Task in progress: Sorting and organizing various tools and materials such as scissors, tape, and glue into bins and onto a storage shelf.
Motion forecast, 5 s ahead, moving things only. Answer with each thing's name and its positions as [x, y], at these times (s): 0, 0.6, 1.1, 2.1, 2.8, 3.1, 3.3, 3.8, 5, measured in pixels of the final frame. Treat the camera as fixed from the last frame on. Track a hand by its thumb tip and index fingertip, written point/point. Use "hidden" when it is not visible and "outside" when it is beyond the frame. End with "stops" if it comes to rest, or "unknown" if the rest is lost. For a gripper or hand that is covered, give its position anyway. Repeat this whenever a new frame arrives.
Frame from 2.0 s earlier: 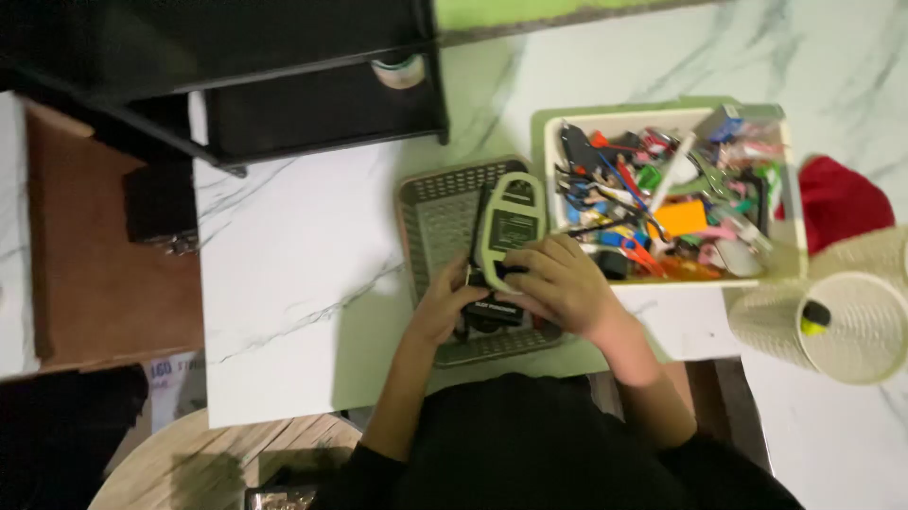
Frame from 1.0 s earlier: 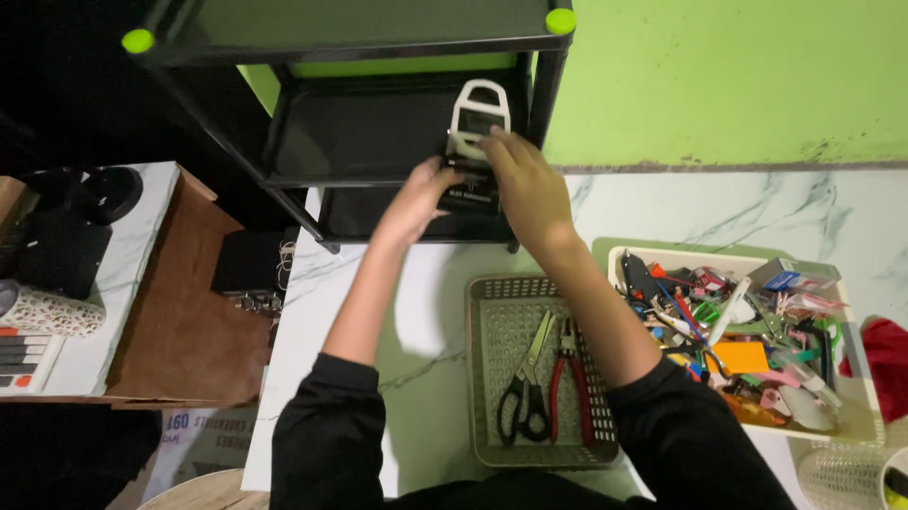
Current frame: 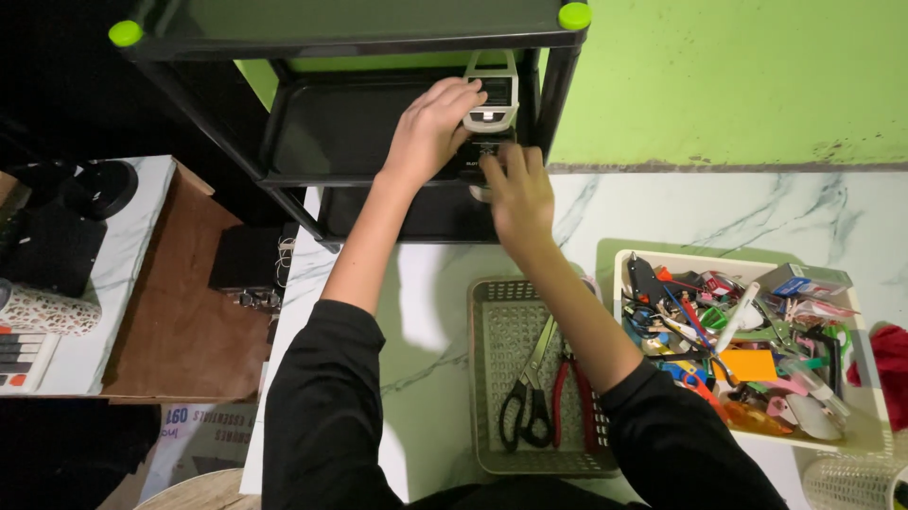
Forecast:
white plastic holder with black box: [490, 106] [471, 108] [462, 99] [461, 104] [456, 92] [443, 130] stops
black hot glue gun with cord: [644, 282] [644, 282] [644, 282] [644, 282] [644, 282] [644, 282] [644, 282] [644, 282] [785, 383]
left hand: [466, 132]/[479, 96] [459, 126]/[468, 119] [483, 101]/[494, 97] [466, 135]/[432, 90] [473, 117]/[426, 84] [482, 175]/[454, 137] [518, 276]/[515, 260] [654, 403]/[658, 387] [661, 348]/[647, 304]
right hand: [486, 183]/[487, 160] [483, 177]/[482, 152] [472, 171]/[489, 135] [474, 192]/[486, 159] [461, 199]/[475, 135] [490, 270]/[489, 212] [559, 337]/[563, 283] [693, 433]/[707, 400] [752, 466]/[753, 451]

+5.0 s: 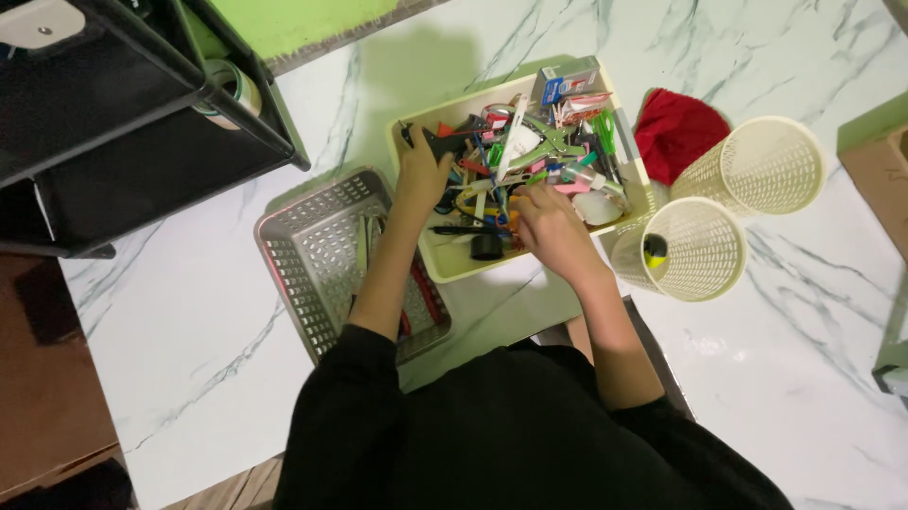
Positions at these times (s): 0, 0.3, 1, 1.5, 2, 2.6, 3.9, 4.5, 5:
black hot glue gun with cord: [443, 144] [462, 121] [467, 105] [461, 103] [474, 68] [535, 19] outside outside [382, 51]
left hand: [447, 152]/[412, 115] [453, 153]/[438, 129] [462, 163]/[449, 128] [464, 174]/[459, 145] [450, 159]/[437, 145] [468, 126]/[473, 129] [474, 159]/[464, 149] [549, 157]/[508, 76] [440, 113]/[445, 118]
right hand: [520, 220]/[516, 207] [518, 212]/[512, 197] [477, 153]/[465, 118] [479, 163]/[467, 137] [480, 142]/[473, 86] [509, 141]/[517, 101] [533, 73]/[580, 51] [506, 138]/[542, 70] [477, 184]/[471, 155]

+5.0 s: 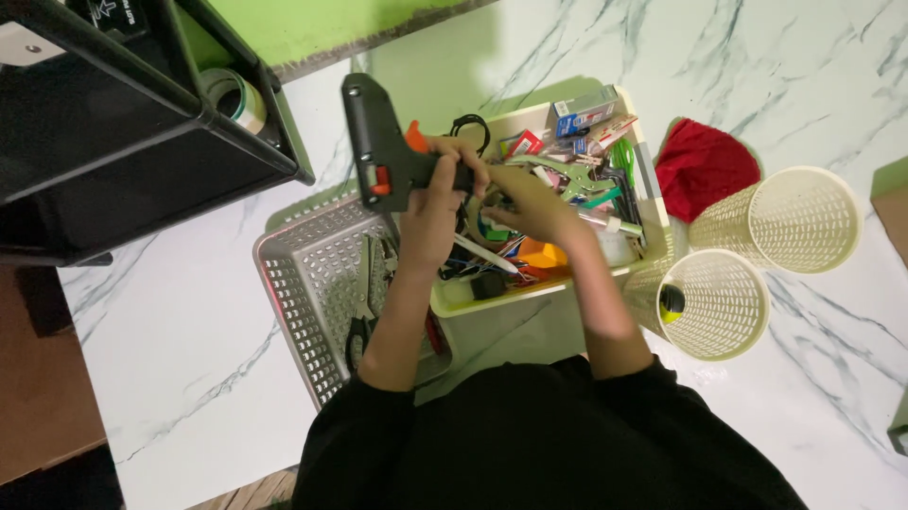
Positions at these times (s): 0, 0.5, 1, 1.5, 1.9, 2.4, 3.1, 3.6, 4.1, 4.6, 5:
black hot glue gun with cord: [386, 153] [288, 147] [401, 148] [440, 159] [442, 165] [475, 187] [441, 160] [419, 105] [468, 148] [482, 166] [475, 161]
thin beige tape roll: [485, 222] [506, 225] [521, 223] [509, 223] [526, 243] [525, 285] [509, 325] stops
left hand: [451, 159]/[456, 162] [335, 163]/[365, 160] [431, 155]/[459, 166] [467, 175]/[495, 192] [464, 184]/[490, 198] [489, 210]/[508, 228] [466, 181]/[490, 168] [416, 133]/[444, 147] [467, 173]/[507, 167] [492, 190]/[502, 200] [477, 184]/[491, 201]
right hand: [487, 216]/[483, 187] [522, 224]/[506, 195] [539, 182]/[527, 175] [540, 210]/[525, 197] [553, 232]/[523, 219] [539, 230]/[527, 223] [550, 150]/[542, 131] [481, 225]/[477, 180] [654, 99]/[632, 101] [682, 109]/[656, 112] [542, 165]/[555, 143]

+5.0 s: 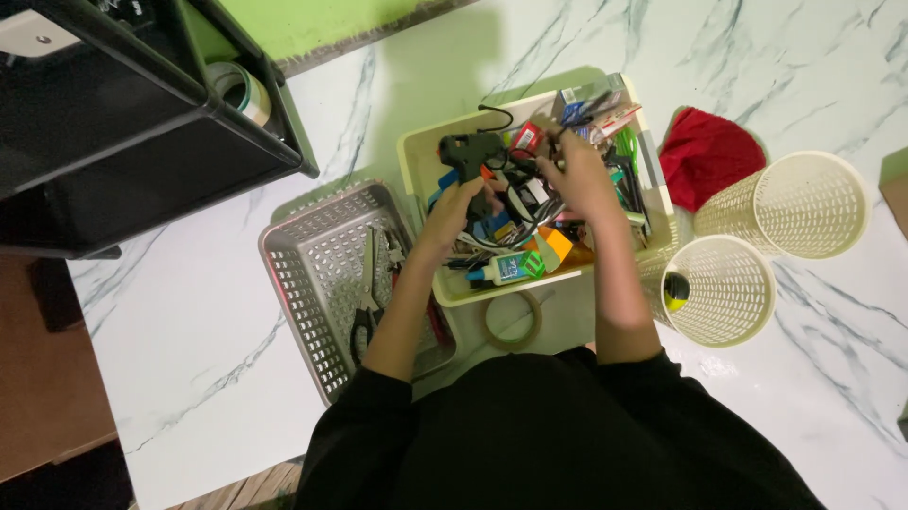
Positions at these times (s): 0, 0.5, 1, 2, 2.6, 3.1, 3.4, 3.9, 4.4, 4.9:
black hot glue gun with cord: [474, 157] [375, 153] [456, 157] [475, 162] stops
left hand: [476, 180]/[490, 197] [392, 154]/[415, 153] [472, 179]/[469, 181] [478, 181]/[468, 136] [502, 216]/[503, 167] [510, 208]/[483, 180] [417, 170]/[437, 174] [490, 221]/[499, 221] [503, 236]/[509, 196] [480, 215]/[483, 194]
right hand: [540, 160]/[553, 139] [540, 189]/[527, 163] [538, 165]/[542, 146] [504, 211]/[495, 178] [510, 197]/[512, 166] [506, 198]/[509, 172] [490, 257]/[496, 254] [513, 214]/[537, 208] [510, 204]/[530, 201] [495, 234]/[503, 227]

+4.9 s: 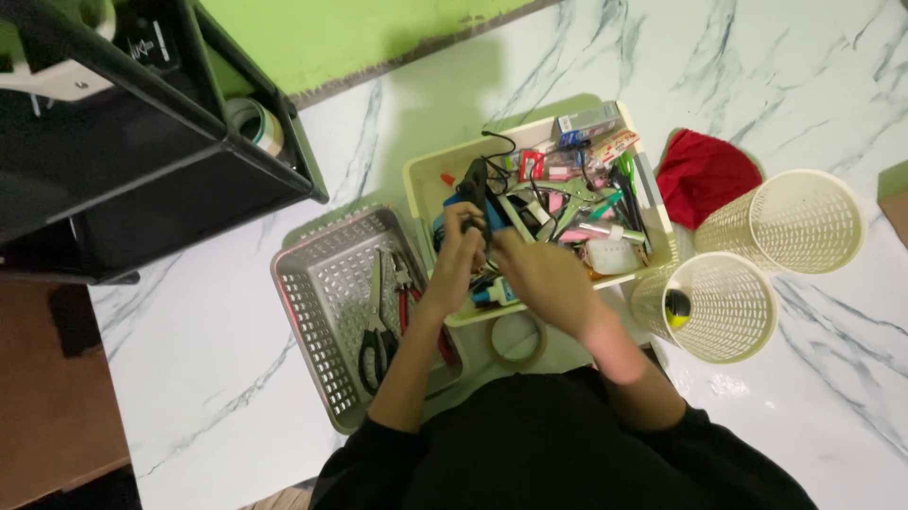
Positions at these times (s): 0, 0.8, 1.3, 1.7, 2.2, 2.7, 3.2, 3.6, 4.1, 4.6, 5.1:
left hand: [483, 238]/[484, 218] [487, 263]/[490, 262] [431, 252]/[433, 237] [458, 278]/[467, 264] [508, 276]/[499, 249] [492, 256]/[495, 249] [489, 252]/[482, 248] [477, 273]/[489, 283] [512, 280]/[519, 289] [506, 278]/[501, 251] [451, 245]/[458, 244]
right hand: [497, 257]/[505, 250] [517, 265]/[523, 257] [498, 315]/[514, 318] [498, 259]/[509, 256] [507, 262]/[517, 260] [514, 272]/[522, 266] [493, 313]/[499, 306] [517, 290]/[519, 282] [566, 266]/[573, 257] [522, 307]/[531, 297] [490, 321]/[493, 329]

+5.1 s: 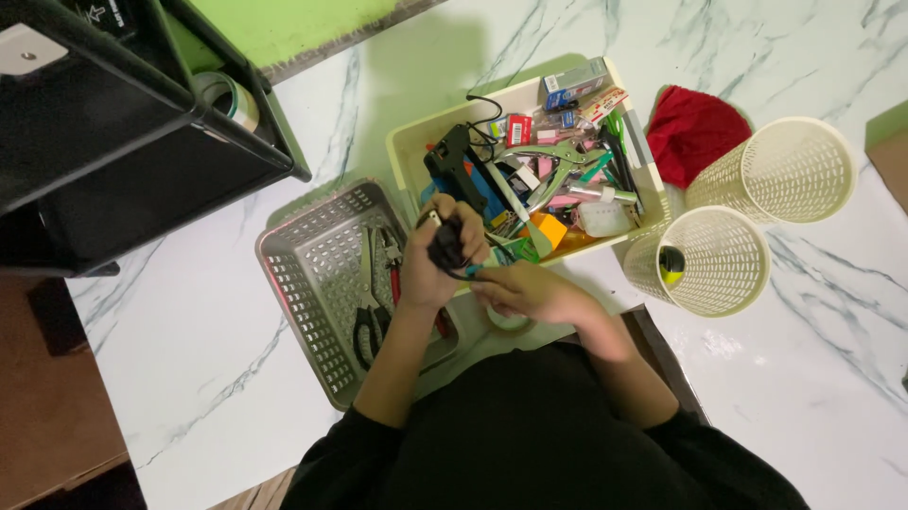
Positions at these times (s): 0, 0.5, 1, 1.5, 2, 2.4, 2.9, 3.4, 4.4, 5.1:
black hot glue gun with cord: [453, 160] [456, 160] [464, 161] [461, 161] [453, 165] [471, 199] [483, 184] [501, 192] [446, 236] [379, 226]
left hand: [437, 215]/[444, 215] [448, 252]/[452, 276] [521, 288]/[516, 267] [511, 261]/[490, 231] [483, 241]/[464, 222] [408, 240]/[414, 219] [457, 269]/[466, 237] [480, 243]/[467, 223] [440, 236]/[413, 236] [299, 285]/[304, 274]
right hand: [482, 293]/[485, 301] [535, 254]/[527, 251] [517, 202]/[536, 215] [509, 245]/[514, 240] [490, 290]/[483, 274] [483, 280]/[481, 275] [491, 225]/[496, 226] [472, 238]/[487, 233] [483, 251]/[453, 259] [396, 260]/[393, 254]

